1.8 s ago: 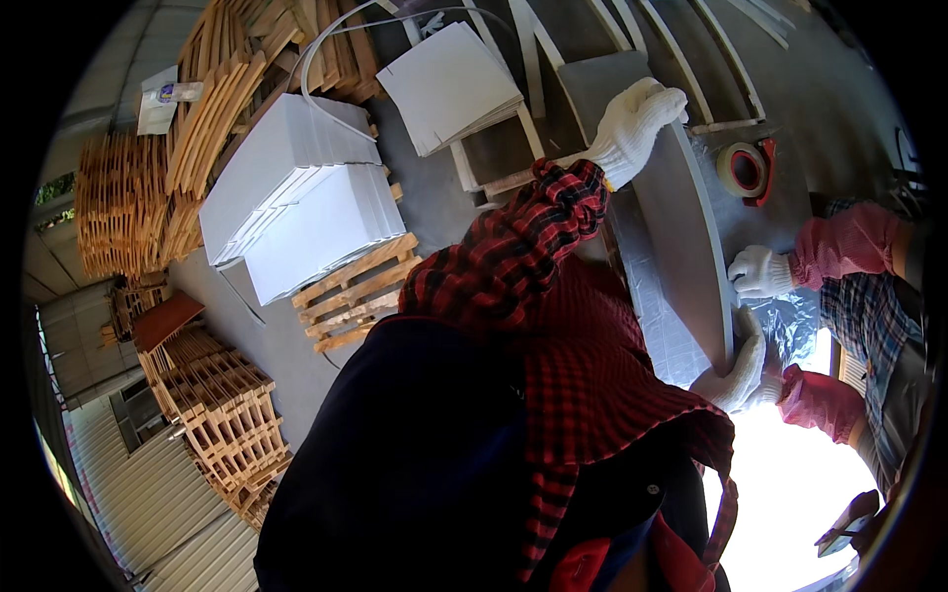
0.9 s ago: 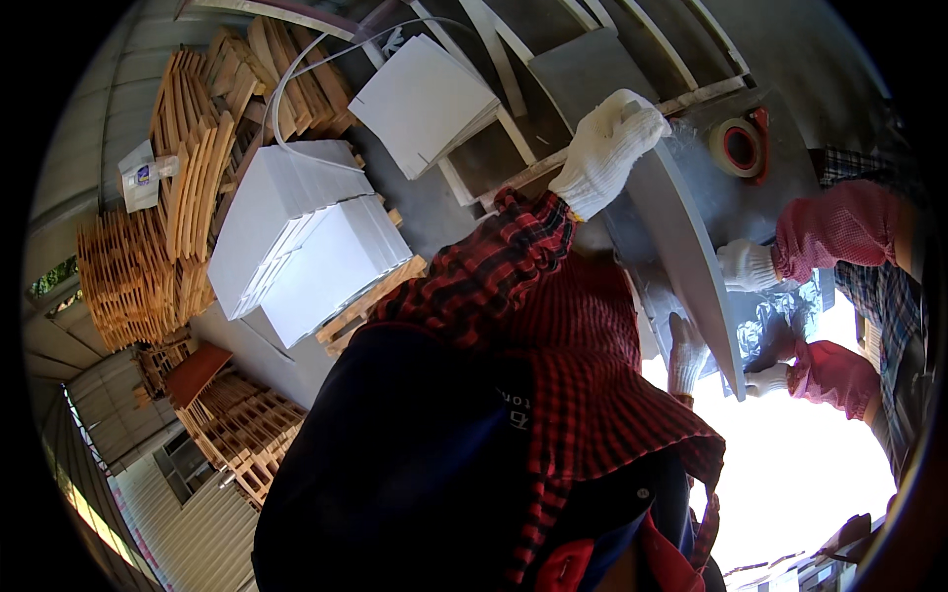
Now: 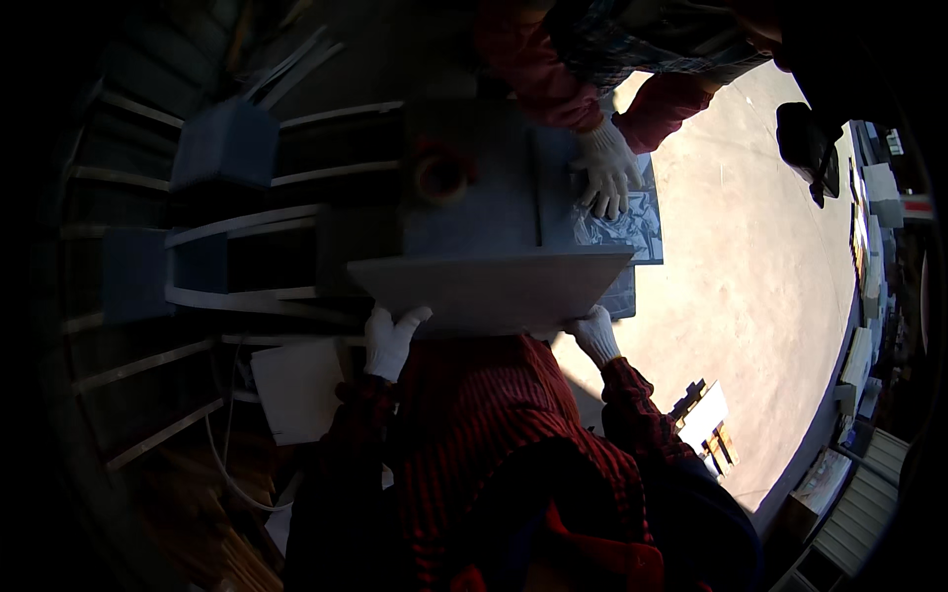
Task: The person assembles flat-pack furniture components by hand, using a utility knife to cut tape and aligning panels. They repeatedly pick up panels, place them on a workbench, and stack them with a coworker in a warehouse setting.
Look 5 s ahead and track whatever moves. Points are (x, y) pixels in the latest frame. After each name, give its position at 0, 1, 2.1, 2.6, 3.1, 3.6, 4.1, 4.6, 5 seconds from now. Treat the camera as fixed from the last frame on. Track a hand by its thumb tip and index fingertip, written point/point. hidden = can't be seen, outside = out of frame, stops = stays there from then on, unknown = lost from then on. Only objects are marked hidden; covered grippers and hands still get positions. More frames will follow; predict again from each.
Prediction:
gray square stone tile: (492, 292) (634, 270) (603, 201) (610, 198) (601, 193) (597, 200) stops
left hand: (425, 307)/(408, 293) (579, 278)/(557, 278) (544, 192)/(520, 202) (555, 268)/(520, 253) (541, 278)/(527, 260) (553, 272)/(534, 250) (462, 429)/(444, 420) (385, 408)/(376, 406) (336, 405)/(340, 401)
right hand: (564, 321)/(566, 315) (664, 338)/(654, 325) (655, 211)/(641, 226) (666, 240)/(676, 230) (643, 273)/(656, 251) (654, 276)/(660, 252) (517, 337)/(516, 311) (465, 316)/(458, 290) (463, 320)/(459, 292)

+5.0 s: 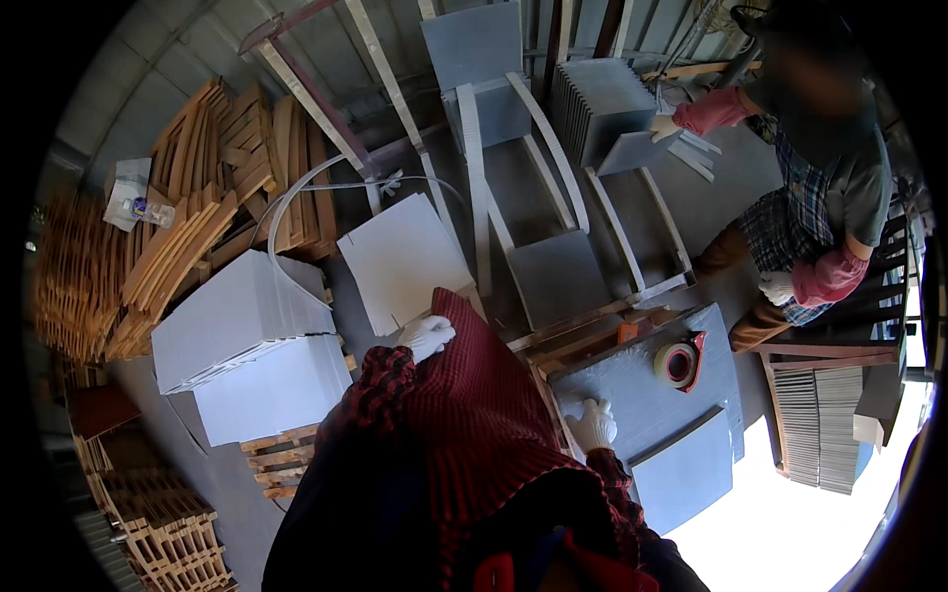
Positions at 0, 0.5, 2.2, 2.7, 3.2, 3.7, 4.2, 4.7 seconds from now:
gray square stone tile: (558, 278) (558, 278) (537, 220) (542, 386) (530, 398) (533, 373) (520, 395) (527, 403)
left hand: (450, 328)/(449, 326) (387, 77)/(380, 60) outside (494, 262)/(487, 283) (526, 352)/(510, 354) (506, 375)/(524, 381) (476, 372)/(504, 385) (482, 382)/(506, 402)
right hand: (568, 418)/(587, 405) (538, 215)/(557, 188) (503, 120)/(518, 130) (545, 337)/(546, 341) (569, 491)/(552, 475) (557, 471)/(543, 459) (592, 372)/(622, 380) (533, 406)/(561, 392)

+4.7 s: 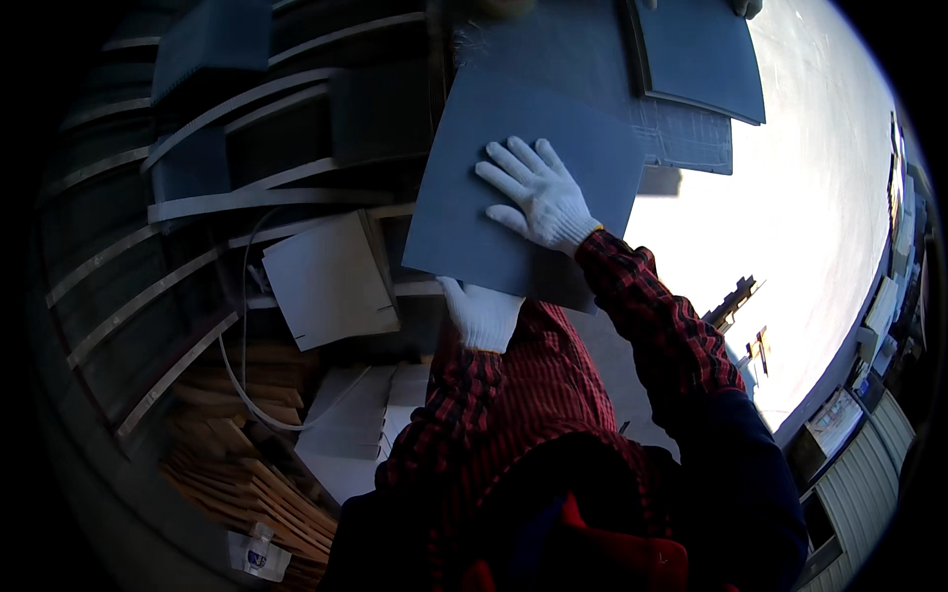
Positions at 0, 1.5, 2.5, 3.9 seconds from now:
gray square stone tile: (523, 185) (613, 212) (656, 89) (737, 47)
left hand: (441, 264)/(483, 235) (470, 206)/(541, 178) (394, 13)/(448, 35) (645, 33)/(610, 9)
right hand: (493, 207)/(487, 161) (655, 260)/(667, 229) (697, 171)/(676, 175) (761, 81)/(752, 71)

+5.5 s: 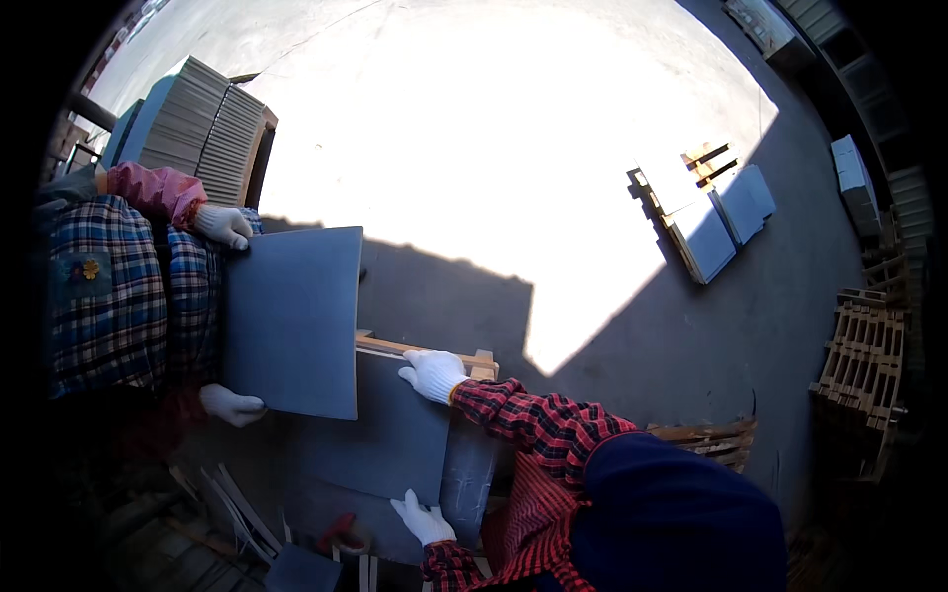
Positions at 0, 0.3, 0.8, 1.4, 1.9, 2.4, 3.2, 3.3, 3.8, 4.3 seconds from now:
left hand: (410, 491)/(394, 490) (396, 475)/(376, 474) (429, 475)/(373, 465) (402, 492)/(350, 478) (430, 466)/(386, 475) (453, 457)/(418, 454) (472, 464)/(434, 457) stops
right hand: (403, 372)/(416, 363) (414, 369)/(420, 339) (618, 400)/(625, 397) (849, 193)/(862, 177) (820, 143)/(822, 131) (630, 392)/(626, 388) (619, 362)/(610, 355) (625, 348)/(618, 343) (814, 139)/(814, 133) (795, 121)/(798, 108)

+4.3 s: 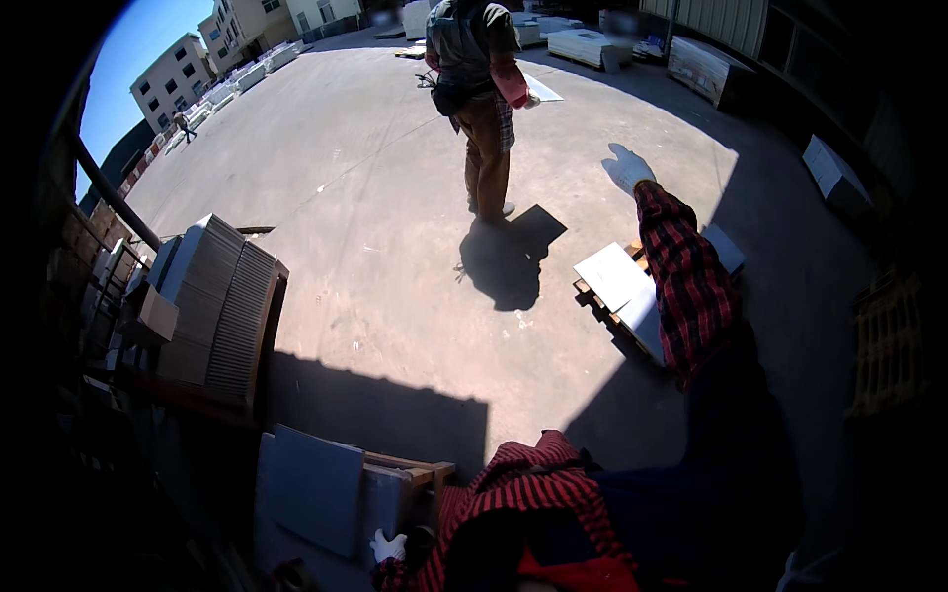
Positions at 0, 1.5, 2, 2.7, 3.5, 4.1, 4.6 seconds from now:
left hand: (405, 536)/(378, 529) (402, 544)/(375, 534) (408, 540)/(381, 528) (414, 526)/(386, 514) (409, 532)/(378, 525) (428, 510)/(396, 495) (427, 515)/(398, 495)
right hand: (604, 167)/(612, 150) (538, 458)/(538, 458) (561, 442)/(558, 442) (579, 463)/(577, 458) (553, 455)/(555, 453) (562, 458)/(559, 455) (580, 533)/(579, 531)

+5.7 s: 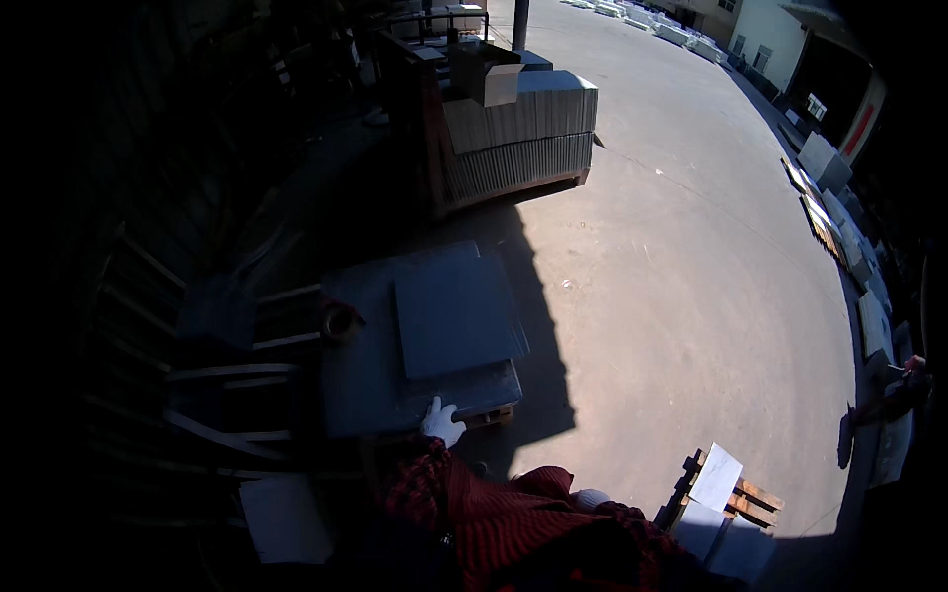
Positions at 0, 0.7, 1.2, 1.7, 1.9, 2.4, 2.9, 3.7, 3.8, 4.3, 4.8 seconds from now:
left hand: (463, 425)/(452, 407) (448, 527)/(441, 520) (379, 539)/(376, 533) (381, 524)/(379, 519) (364, 521)/(361, 517) (357, 490)/(353, 488) (338, 481)/(333, 478) (319, 480)/(320, 476) (309, 481)/(311, 477) (308, 481)/(311, 478) (364, 418)/(373, 410)
right hand: (564, 504)/(568, 504) (537, 452)/(531, 446) (460, 501)/(460, 496) (428, 392)/(412, 379) (428, 378)/(411, 364) (428, 380)/(418, 372) (430, 382)/(418, 373) (420, 392)/(412, 375) (422, 390)/(418, 373) (461, 401)/(468, 381) (516, 357)/(547, 345)

